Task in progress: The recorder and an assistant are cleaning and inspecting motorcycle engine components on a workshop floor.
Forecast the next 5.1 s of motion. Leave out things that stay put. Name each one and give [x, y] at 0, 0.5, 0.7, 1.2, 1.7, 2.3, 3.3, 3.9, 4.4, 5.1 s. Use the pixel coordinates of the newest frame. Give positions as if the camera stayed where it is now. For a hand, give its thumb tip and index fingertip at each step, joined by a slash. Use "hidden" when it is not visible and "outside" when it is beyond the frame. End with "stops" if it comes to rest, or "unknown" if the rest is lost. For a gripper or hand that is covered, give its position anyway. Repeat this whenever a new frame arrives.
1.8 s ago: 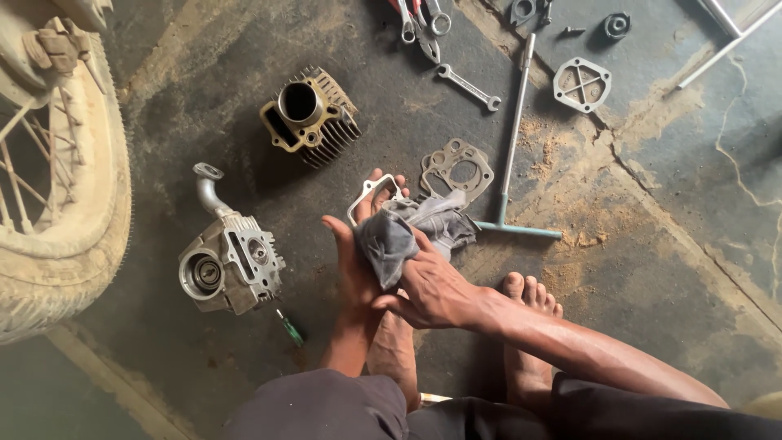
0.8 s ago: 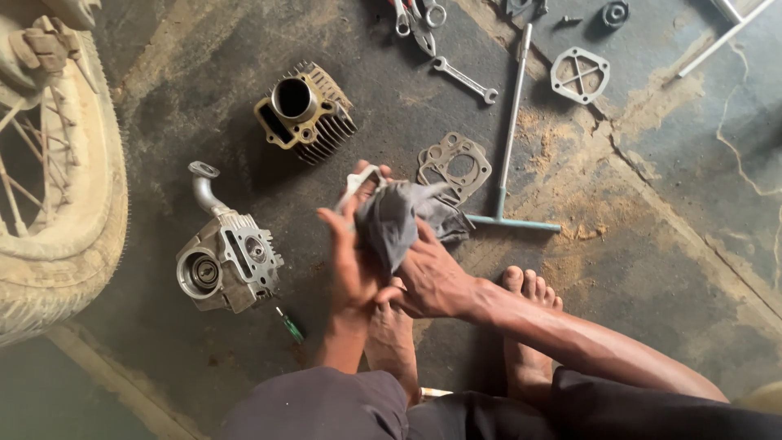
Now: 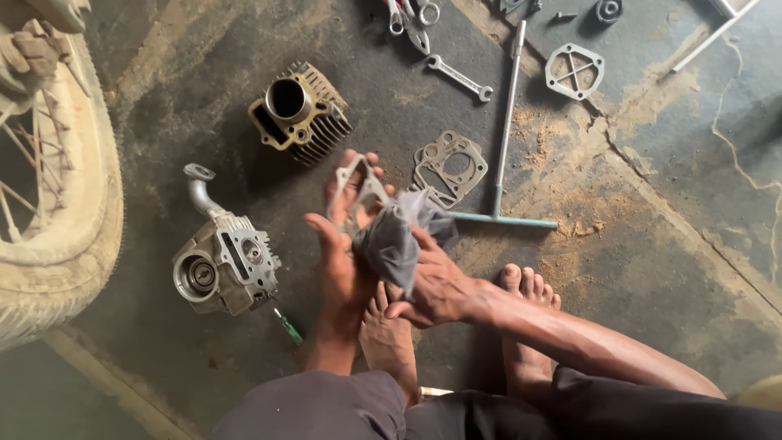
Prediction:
silver metal gasket: [363, 196] [377, 205] [374, 202] [379, 208] [376, 207] [365, 201] [366, 206] [372, 204] [369, 209] [371, 195]
grey cleaning rag: [401, 237] [415, 196] [404, 214] [419, 201] [425, 206] [424, 227] [417, 231] [409, 244] [426, 226] [402, 208]
left hand: [302, 219]/[353, 157] [328, 222]/[374, 163] [329, 223]/[375, 161] [355, 222]/[377, 161] [341, 223]/[373, 162] [316, 217]/[359, 158] [322, 220]/[366, 165] [322, 219]/[370, 162] [315, 219]/[369, 164] [337, 218]/[380, 167]
right hand: [390, 314]/[376, 258] [399, 262]/[387, 216] [398, 277]/[383, 225] [405, 259]/[400, 205] [409, 264]/[412, 201] [410, 292]/[408, 232] [406, 292]/[398, 246] [402, 309]/[388, 266] [411, 282]/[410, 234] [386, 281]/[384, 221]

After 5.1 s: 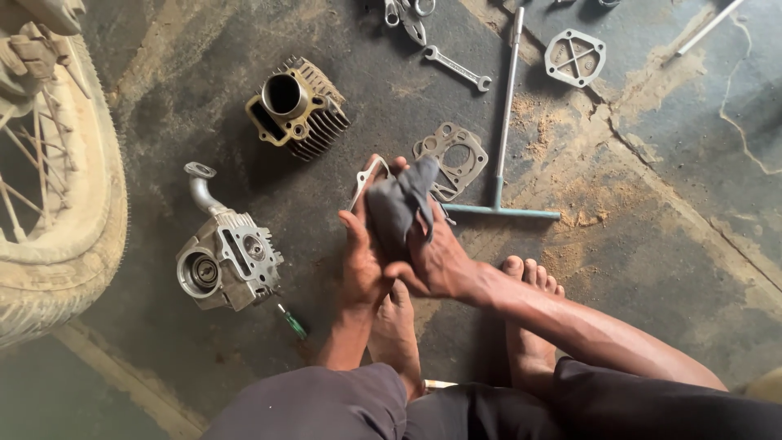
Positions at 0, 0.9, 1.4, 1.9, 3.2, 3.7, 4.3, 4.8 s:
silver metal gasket: [369, 191] [376, 201] [388, 180] [362, 209] [369, 220] [369, 207] [362, 216] [372, 217]
grey cleaning rag: [402, 203] [415, 198] [448, 182] [457, 184] [418, 201] [396, 229] [405, 206] [419, 198]
left hand: [334, 216]/[378, 162] [354, 202]/[353, 169] [388, 206]/[388, 178] [329, 215]/[354, 163] [312, 230]/[379, 166] [310, 226]/[362, 155] [385, 279]/[351, 186] [340, 230]/[383, 163]
right hand: [388, 277]/[385, 217] [405, 233]/[407, 203] [428, 193]/[426, 177] [450, 204]/[449, 194] [403, 270]/[417, 231] [388, 315]/[393, 268] [387, 282]/[392, 238] [394, 266]/[408, 217]

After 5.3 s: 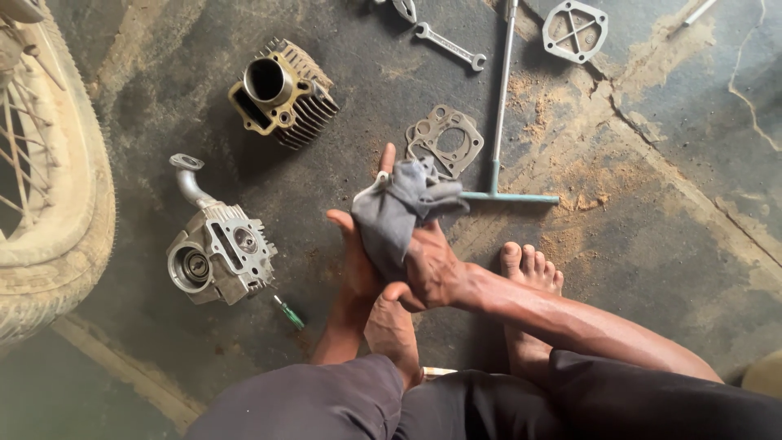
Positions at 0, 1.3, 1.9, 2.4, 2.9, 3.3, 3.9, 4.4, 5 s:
silver metal gasket: [373, 192] [371, 206] [361, 207] [367, 204] [367, 209] [365, 207] [372, 199] [364, 208] [366, 206]
grey cleaning rag: [401, 213] [431, 177] [425, 192] [418, 200] [429, 189] [427, 224] [402, 235] [416, 232] [409, 231]
left hand: [321, 214]/[390, 154] [316, 204]/[381, 154] [299, 201]/[354, 151] [310, 198]/[373, 148] [307, 205]/[369, 150] [298, 200]/[365, 149] [314, 204]/[378, 151] [302, 205]/[367, 152] [298, 206]/[364, 151]
right hand: [390, 297]/[393, 233] [404, 245]/[421, 209] [402, 258]/[419, 214] [400, 268]/[411, 223] [415, 252]/[429, 213] [421, 294]/[419, 253] [392, 312]/[394, 275] [411, 306]/[404, 265] [401, 311]/[395, 268]

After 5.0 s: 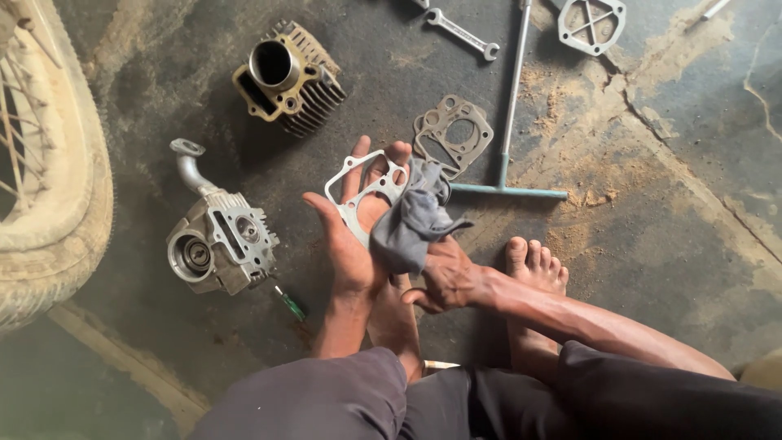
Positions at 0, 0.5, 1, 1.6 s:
grey cleaning rag: [414, 220] [401, 202] [431, 169] [410, 179]
left hand: [301, 195]/[369, 137] [313, 193]/[383, 144] [326, 190]/[390, 141] [346, 201]/[405, 179]
right hand: [405, 301]/[399, 257] [391, 279]/[386, 223] [404, 238]/[419, 191] [393, 268]/[391, 196]

